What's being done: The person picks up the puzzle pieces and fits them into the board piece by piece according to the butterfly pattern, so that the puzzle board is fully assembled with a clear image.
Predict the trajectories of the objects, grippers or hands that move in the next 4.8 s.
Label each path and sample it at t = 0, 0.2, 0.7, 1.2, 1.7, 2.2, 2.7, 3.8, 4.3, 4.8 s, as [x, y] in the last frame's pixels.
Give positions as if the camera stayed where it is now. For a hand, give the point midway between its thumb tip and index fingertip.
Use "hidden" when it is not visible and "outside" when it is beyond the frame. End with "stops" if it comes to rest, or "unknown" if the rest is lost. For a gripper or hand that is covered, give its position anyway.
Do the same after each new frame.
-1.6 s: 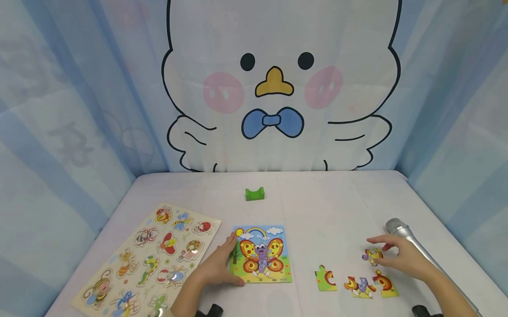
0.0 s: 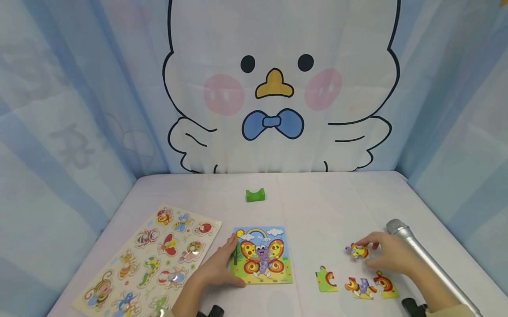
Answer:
yellow spotted wing puzzle piece: [358, 251] [345, 252] [308, 253] [282, 248] [275, 251] stops
right hand: [360, 254] [346, 254] [310, 255] [284, 253] [275, 253] [276, 254] [276, 254] [299, 258] [316, 269] [326, 277]

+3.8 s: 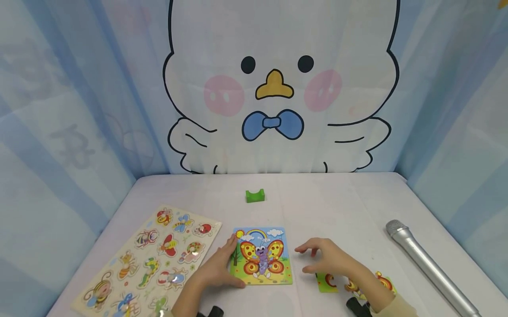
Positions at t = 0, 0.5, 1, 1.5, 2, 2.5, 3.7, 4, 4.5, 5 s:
green corner puzzle piece: [326, 283] [326, 283] [326, 280] [325, 281] [313, 278] [282, 269] [245, 267] stops
right hand: [299, 259] [316, 269] [326, 278] [328, 279] [316, 276] [285, 267] [245, 270] [244, 270] [243, 269] [256, 261]

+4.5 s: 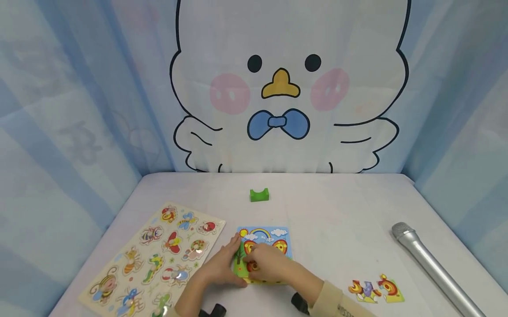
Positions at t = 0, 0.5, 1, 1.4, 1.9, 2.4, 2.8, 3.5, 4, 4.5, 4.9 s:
purple butterfly body puzzle piece: [365, 291] [365, 291] [365, 291] [365, 291] [365, 291] [365, 291] [366, 290] [348, 284] [327, 276] [302, 268] [279, 267]
right hand: [247, 268] [260, 260] [287, 256] [311, 260] [338, 275] [356, 287] [364, 291] [346, 283] [326, 276] [301, 269] [281, 268]

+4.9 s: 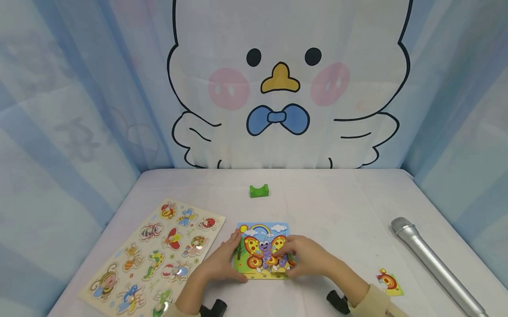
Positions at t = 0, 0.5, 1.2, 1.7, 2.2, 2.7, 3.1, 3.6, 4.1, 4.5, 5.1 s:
purple butterfly body puzzle piece: [279, 263] [266, 262] stops
orange wing corner puzzle piece: [390, 283] [390, 283] [390, 283] [390, 283] [390, 283] [390, 283] [390, 283] [390, 283] [388, 282] [389, 284] [380, 278]
right hand: [281, 263] [266, 264] [264, 265] [264, 265] [278, 262] [298, 262] [321, 262] [358, 267] [381, 280] [387, 283] [377, 278]

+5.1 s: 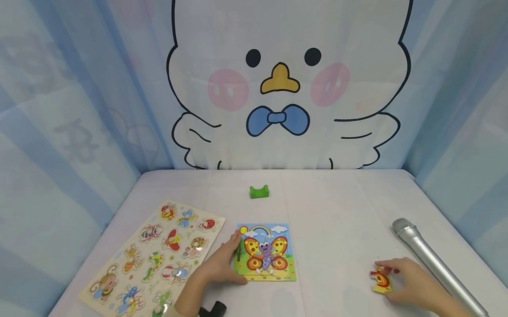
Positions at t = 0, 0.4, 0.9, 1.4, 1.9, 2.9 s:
orange wing corner puzzle piece: [381, 280] [357, 270] [324, 262] [295, 260] [281, 263] [280, 264]
right hand: [378, 279] [355, 272] [322, 262] [295, 260] [282, 265] [280, 268]

